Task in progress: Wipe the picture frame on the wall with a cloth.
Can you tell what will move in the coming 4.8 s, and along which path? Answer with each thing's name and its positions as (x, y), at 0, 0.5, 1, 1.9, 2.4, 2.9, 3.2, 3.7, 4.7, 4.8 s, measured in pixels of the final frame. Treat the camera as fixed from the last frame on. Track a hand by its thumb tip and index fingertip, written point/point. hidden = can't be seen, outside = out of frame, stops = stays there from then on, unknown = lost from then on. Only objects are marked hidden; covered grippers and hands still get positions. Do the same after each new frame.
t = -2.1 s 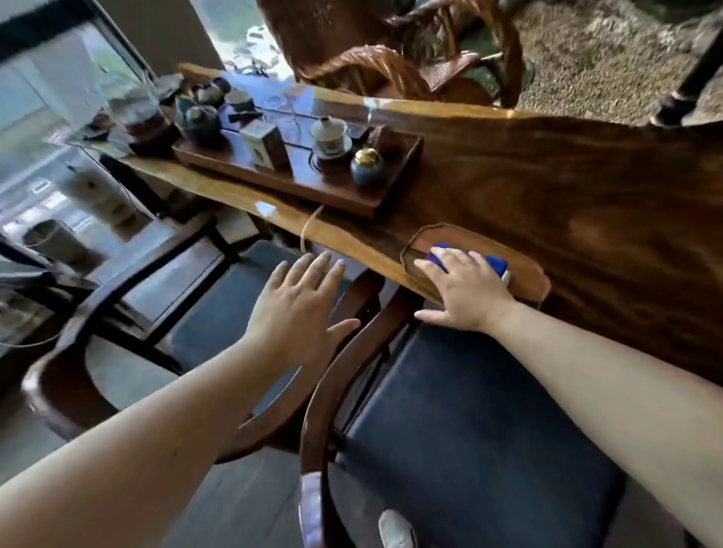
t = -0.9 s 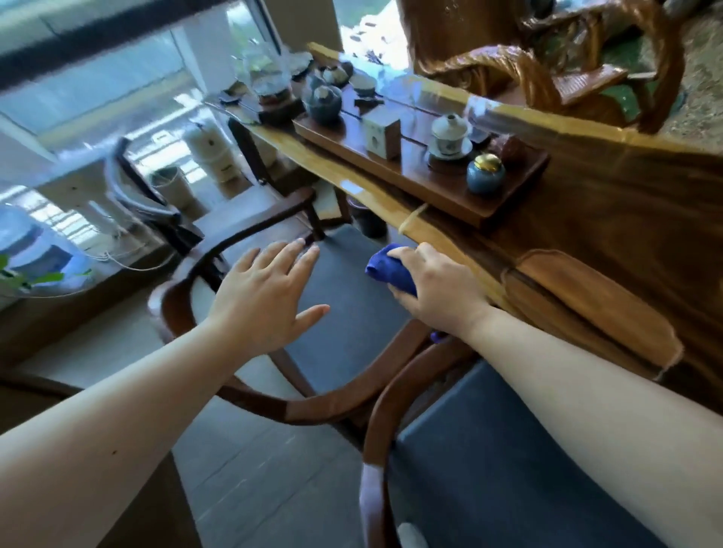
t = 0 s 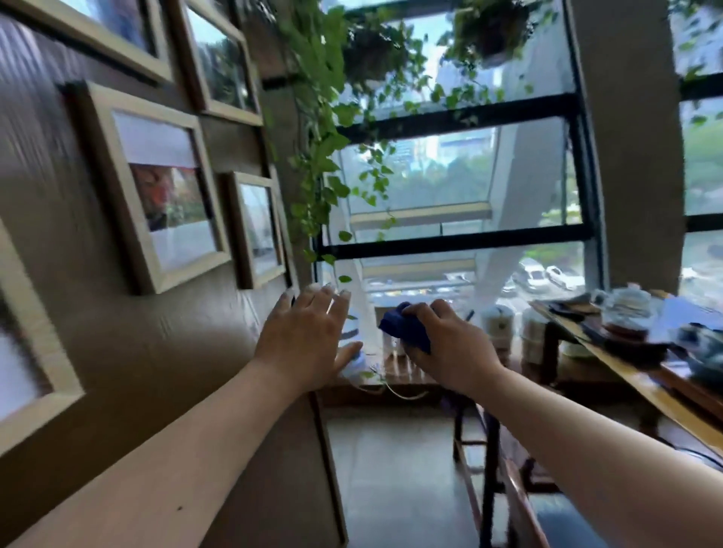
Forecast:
blue cloth: (404, 328) (312, 236) (269, 195) (270, 211) (270, 225) (273, 246) (280, 254) (282, 220) (236, 55) (246, 62)
left hand: (360, 343)/(343, 289) (285, 225)/(271, 181) (255, 215)/(242, 163) (253, 210)/(246, 166) (253, 217)/(246, 168) (254, 217)/(245, 168) (253, 216)/(245, 169) (260, 201)/(251, 157) (223, 102)/(194, 29) (225, 101)/(194, 29)
right hand: (403, 343)/(407, 308) (303, 252)/(306, 233) (259, 213)/(259, 188) (262, 224)/(259, 209) (263, 247)/(258, 228) (272, 266)/(261, 252) (279, 275)/(266, 265) (282, 239)/(270, 223) (233, 61)/(235, 44) (246, 68)/(248, 54)

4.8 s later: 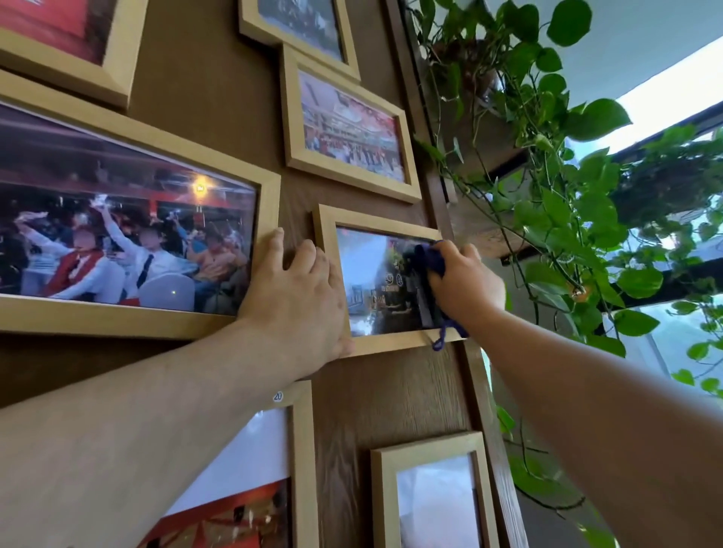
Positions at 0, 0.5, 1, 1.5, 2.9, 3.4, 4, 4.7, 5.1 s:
blue cloth: (427, 263) (412, 295) (367, 311) (444, 311) (202, 215) (56, 208) outside (234, 306) (99, 486)
left hand: (365, 336)/(333, 252) (365, 338)/(331, 250) (369, 339)/(332, 251) (362, 335)/(331, 250) outside outside outside outside outside/(70, 365)
right hand: (431, 268)/(436, 251) (415, 305)/(415, 273) (375, 334)/(358, 297) (450, 326)/(443, 298) (222, 220)/(226, 180) (76, 244)/(48, 179) outside (235, 336)/(235, 287) outside/(88, 457)

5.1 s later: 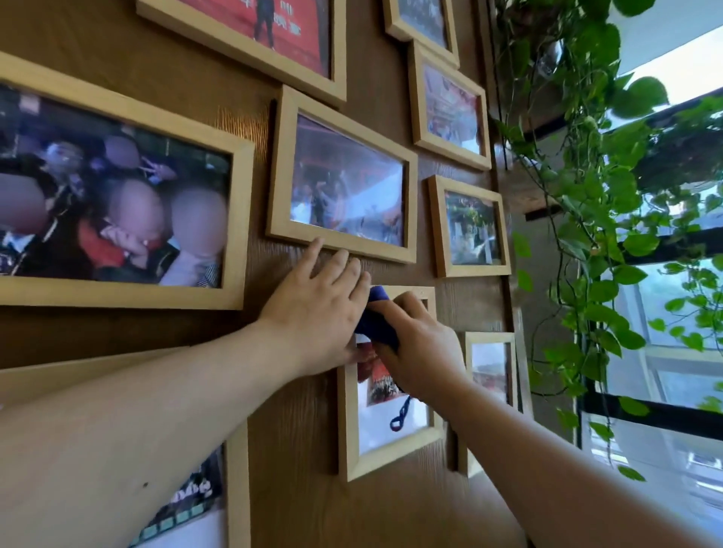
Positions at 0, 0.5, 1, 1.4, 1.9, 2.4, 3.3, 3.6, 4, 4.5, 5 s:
blue cloth: (376, 318) (418, 329) (411, 355) (378, 374) (399, 413) (425, 420) (195, 421) (52, 458) (102, 435) (48, 465) (186, 450)
left hand: (376, 344)/(368, 263) (363, 354)/(362, 276) (362, 351)/(361, 275) (360, 351)/(362, 273) (361, 353)/(363, 275) (359, 353)/(361, 277) (115, 416)/(132, 322) outside/(6, 369) outside/(17, 364) outside/(19, 364) outside/(11, 362)
right hand: (374, 343)/(369, 306) (420, 344)/(421, 317) (414, 373)/(410, 341) (382, 402)/(373, 365) (403, 437)/(392, 402) (436, 445)/(418, 417) (211, 460)/(191, 403) (80, 496)/(57, 445) (120, 471)/(111, 427) (81, 494)/(61, 452) (223, 485)/(185, 452)

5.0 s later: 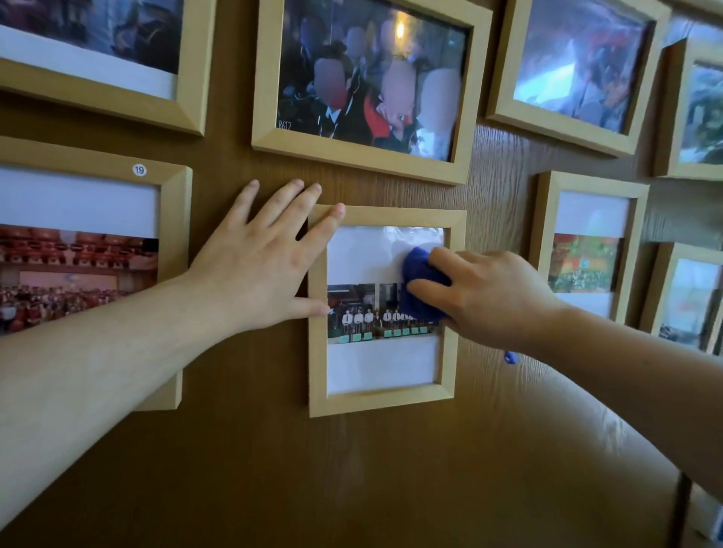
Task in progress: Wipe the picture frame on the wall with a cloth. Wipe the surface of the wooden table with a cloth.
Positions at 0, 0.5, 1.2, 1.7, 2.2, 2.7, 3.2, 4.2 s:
blue cloth: (423, 285) (408, 324) (382, 376) (445, 350) (642, 308) outside hidden hidden
left hand: (332, 309)/(336, 200) (330, 309)/(335, 201) (328, 308)/(336, 201) (359, 318)/(379, 234) (620, 351)/(610, 292) outside outside unknown
right hand: (446, 314)/(424, 285) (431, 346)/(407, 327) (412, 388)/(389, 383) (486, 362)/(450, 350) (672, 335)/(641, 292) outside unknown

